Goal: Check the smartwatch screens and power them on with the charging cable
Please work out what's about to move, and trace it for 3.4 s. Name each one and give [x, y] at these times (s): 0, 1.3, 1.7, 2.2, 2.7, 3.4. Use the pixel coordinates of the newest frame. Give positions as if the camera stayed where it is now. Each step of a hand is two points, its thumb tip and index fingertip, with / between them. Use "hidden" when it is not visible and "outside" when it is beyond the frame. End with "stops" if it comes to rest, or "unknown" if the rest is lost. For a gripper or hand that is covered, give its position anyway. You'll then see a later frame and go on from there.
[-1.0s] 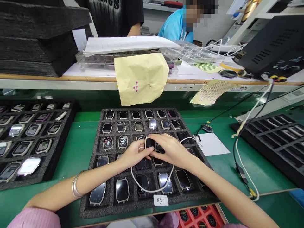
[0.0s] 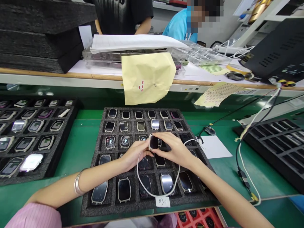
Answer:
silver smartwatch: [154, 142] [149, 145] [140, 142] [142, 145] stops
left hand: [153, 139]/[157, 148] [154, 148]/[156, 147] [145, 143]/[148, 145] [148, 147]/[149, 147] [146, 149]/[151, 150] [148, 150]/[149, 147]
right hand: [154, 148]/[152, 136] [199, 141]/[195, 147] [201, 147]/[198, 155] [174, 148]/[175, 139] [147, 147]/[141, 139] [144, 157]/[140, 139]

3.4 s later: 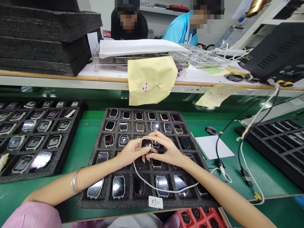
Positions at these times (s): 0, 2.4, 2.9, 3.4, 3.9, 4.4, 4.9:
white charging cable with black dock: [159, 190] hidden hidden [133, 160] [160, 190] [161, 190] [163, 192]
silver smartwatch: [146, 144] hidden hidden hidden [174, 143] stops
black smartwatch: [184, 143] hidden hidden [143, 138] [147, 144] stops

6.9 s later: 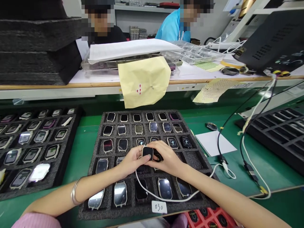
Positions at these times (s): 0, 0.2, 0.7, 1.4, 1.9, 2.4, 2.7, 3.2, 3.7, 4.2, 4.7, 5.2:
white charging cable with black dock: [164, 200] [163, 199] [164, 201] [165, 203] [167, 207] [172, 214] [170, 213] [168, 205] [162, 199] [161, 197] [163, 198] [164, 200]
silver smartwatch: [148, 153] [148, 153] [148, 154] [150, 157] [156, 158] [198, 166] [197, 164] [195, 162] [193, 159] stops
purple smartwatch: [178, 165] [178, 165] [178, 165] [178, 165] [178, 165] [178, 165] [177, 166] [167, 157] [146, 151] [146, 152] [147, 154] [148, 156]
left hand: [154, 155]/[155, 154] [154, 155]/[154, 154] [155, 158]/[155, 154] [156, 162]/[155, 158] [157, 165]/[156, 157] [157, 164]/[153, 158] [158, 167]/[155, 161] [159, 172]/[157, 158] [153, 157]/[153, 148] [153, 155]/[154, 151] [153, 157]/[153, 153] [154, 161]/[156, 152]
right hand: [145, 161]/[146, 149] [146, 162]/[147, 148] [147, 164]/[148, 149] [148, 166]/[149, 152] [159, 167]/[160, 152] [197, 175]/[192, 160] [179, 178]/[175, 164] [169, 165]/[163, 152] [150, 158]/[144, 147] [146, 160]/[143, 146] [147, 163]/[144, 147] [147, 165]/[145, 150]

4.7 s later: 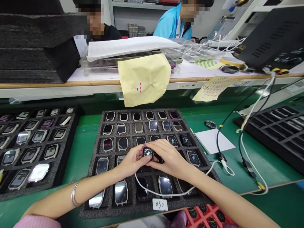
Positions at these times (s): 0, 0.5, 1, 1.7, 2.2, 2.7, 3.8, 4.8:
white charging cable with black dock: [164, 196] [165, 198] [167, 201] [166, 199] [168, 205] [159, 198] [154, 178] [149, 200]
purple smartwatch: [148, 153] [149, 155] [151, 158] [171, 154] hidden hidden [167, 150] [167, 150]
silver smartwatch: [159, 164] [159, 164] [159, 164] [159, 164] [159, 166] [149, 158] [137, 146] [140, 169]
left hand: [153, 155]/[154, 152] [154, 159]/[157, 150] [156, 161]/[157, 153] [155, 159]/[154, 154] [143, 168]/[141, 162] [143, 182]/[147, 157] [143, 147]/[144, 145] [148, 173]/[148, 169]
right hand: [147, 161]/[145, 146] [148, 164]/[146, 149] [149, 164]/[147, 150] [168, 161]/[165, 147] [166, 173]/[166, 164] [150, 168]/[150, 151] [138, 152]/[136, 140] [141, 178]/[140, 161]

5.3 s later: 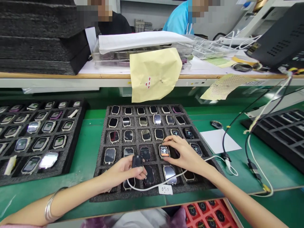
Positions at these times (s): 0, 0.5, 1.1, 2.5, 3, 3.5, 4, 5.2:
white charging cable with black dock: [159, 184] [154, 185] [143, 186] [151, 178] [151, 179] [149, 180] [143, 178] [142, 178]
purple smartwatch: [145, 153] [144, 151] [132, 162] [137, 156] [137, 159] [146, 148] hidden [143, 148]
silver smartwatch: [128, 152] [128, 152] [128, 152] [128, 152] [128, 152] [128, 152] [125, 147] [117, 167]
left hand: [143, 169]/[146, 165] [139, 173]/[142, 159] [140, 166]/[142, 162] [145, 159]/[145, 155] [144, 161]/[145, 156] [136, 172]/[139, 165] [129, 171]/[134, 162] [129, 168]/[133, 163]
right hand: [166, 156]/[163, 146] [148, 155]/[146, 147] [137, 170]/[134, 156] [138, 166]/[135, 150] [138, 167]/[136, 152] [148, 153]/[143, 139] [132, 148]/[131, 139] [147, 156]/[143, 146]

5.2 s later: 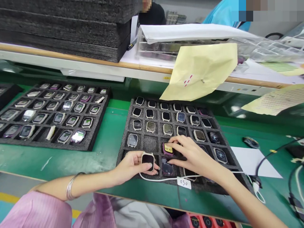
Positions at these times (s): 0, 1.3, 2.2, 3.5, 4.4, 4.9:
white charging cable with black dock: [166, 179] [168, 200] [163, 198] [170, 200] [176, 183] [179, 196]
silver smartwatch: [148, 161] [148, 165] hidden [151, 136] stops
silver smartwatch: [133, 140] [133, 140] [132, 138] [137, 166] [140, 133] [136, 133]
left hand: [154, 165]/[156, 161] [155, 170]/[154, 164] [144, 177]/[141, 167] [147, 172]/[145, 163] [152, 173]/[148, 163] [151, 216]/[155, 176]
right hand: [169, 158]/[165, 147] [149, 175]/[149, 157] [131, 144]/[131, 137] [141, 177]/[133, 161] [140, 140]/[139, 130] [128, 159]/[134, 148]

